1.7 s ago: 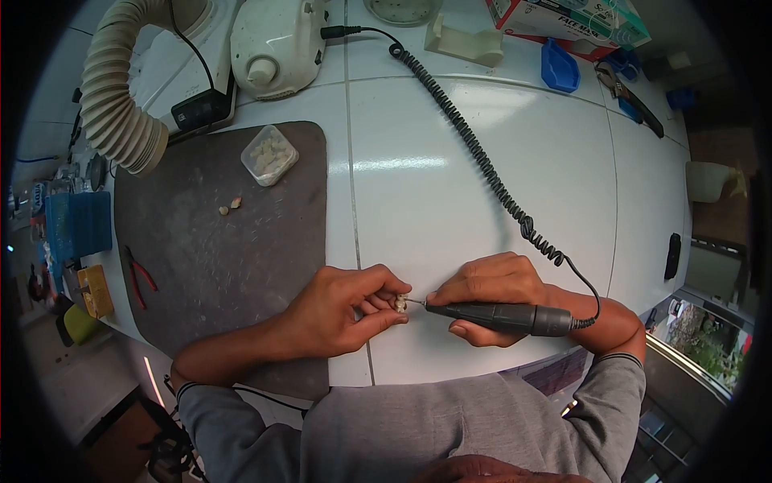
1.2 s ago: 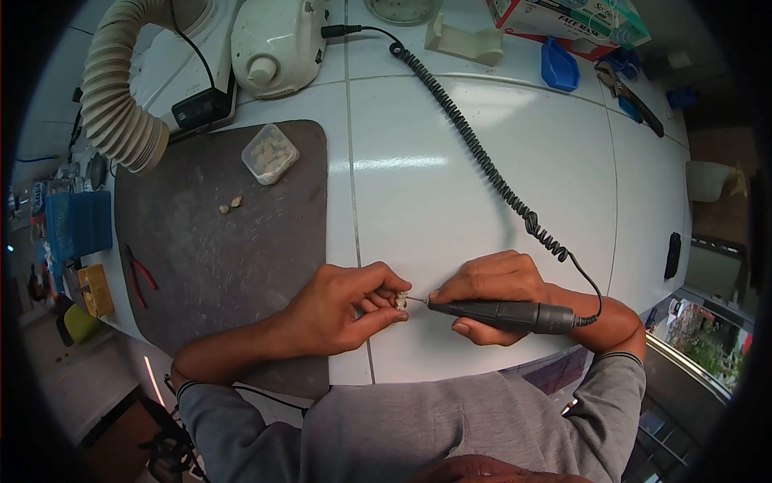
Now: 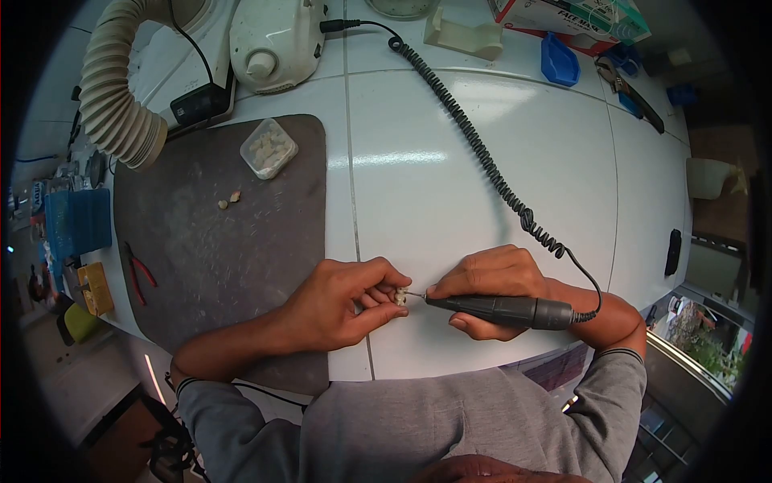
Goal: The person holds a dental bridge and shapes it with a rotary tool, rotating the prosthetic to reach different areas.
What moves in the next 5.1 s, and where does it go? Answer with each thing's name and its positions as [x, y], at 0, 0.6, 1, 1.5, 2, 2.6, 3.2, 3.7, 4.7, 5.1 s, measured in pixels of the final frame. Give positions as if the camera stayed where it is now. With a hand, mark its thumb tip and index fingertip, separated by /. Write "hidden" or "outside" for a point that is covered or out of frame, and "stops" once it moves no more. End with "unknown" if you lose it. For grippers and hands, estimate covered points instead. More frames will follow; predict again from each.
black corded rotary tool handpiece: [501, 309] [501, 309] [501, 309] [501, 309] [501, 309] [501, 309] [502, 309] [501, 308] [509, 325] [502, 311]

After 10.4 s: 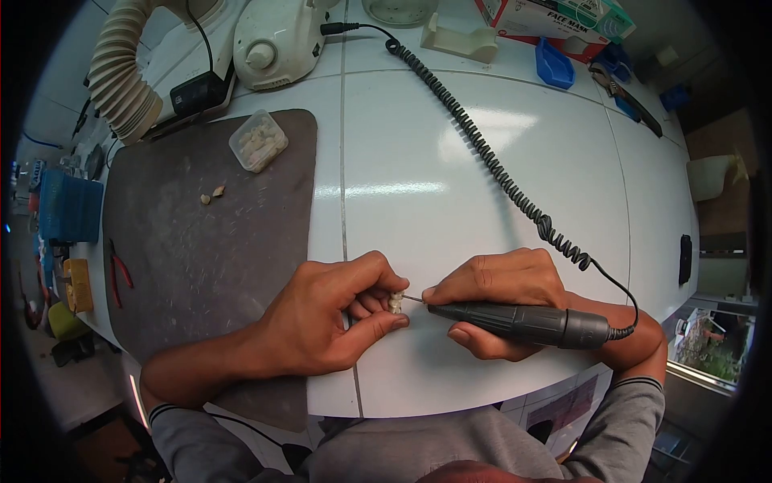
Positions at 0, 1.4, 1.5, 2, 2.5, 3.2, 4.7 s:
small ivory dental bridge: [396, 302] [397, 305] [396, 304] [397, 304] [396, 303] [397, 302] [377, 300]
black corded rotary tool handpiece: [520, 322] [520, 322] [518, 325] [519, 322] [519, 325] [527, 309] [512, 298]
left hand: [402, 323]/[395, 294] [397, 325]/[399, 291] [396, 325]/[398, 292] [398, 327]/[401, 293] [397, 325]/[399, 291] [401, 326]/[395, 295] [391, 308]/[389, 286]
right hand: [454, 328]/[436, 296] [450, 337]/[435, 297] [450, 337]/[434, 300] [452, 335]/[435, 298] [452, 335]/[433, 295] [464, 325]/[439, 295] [467, 358]/[455, 329]

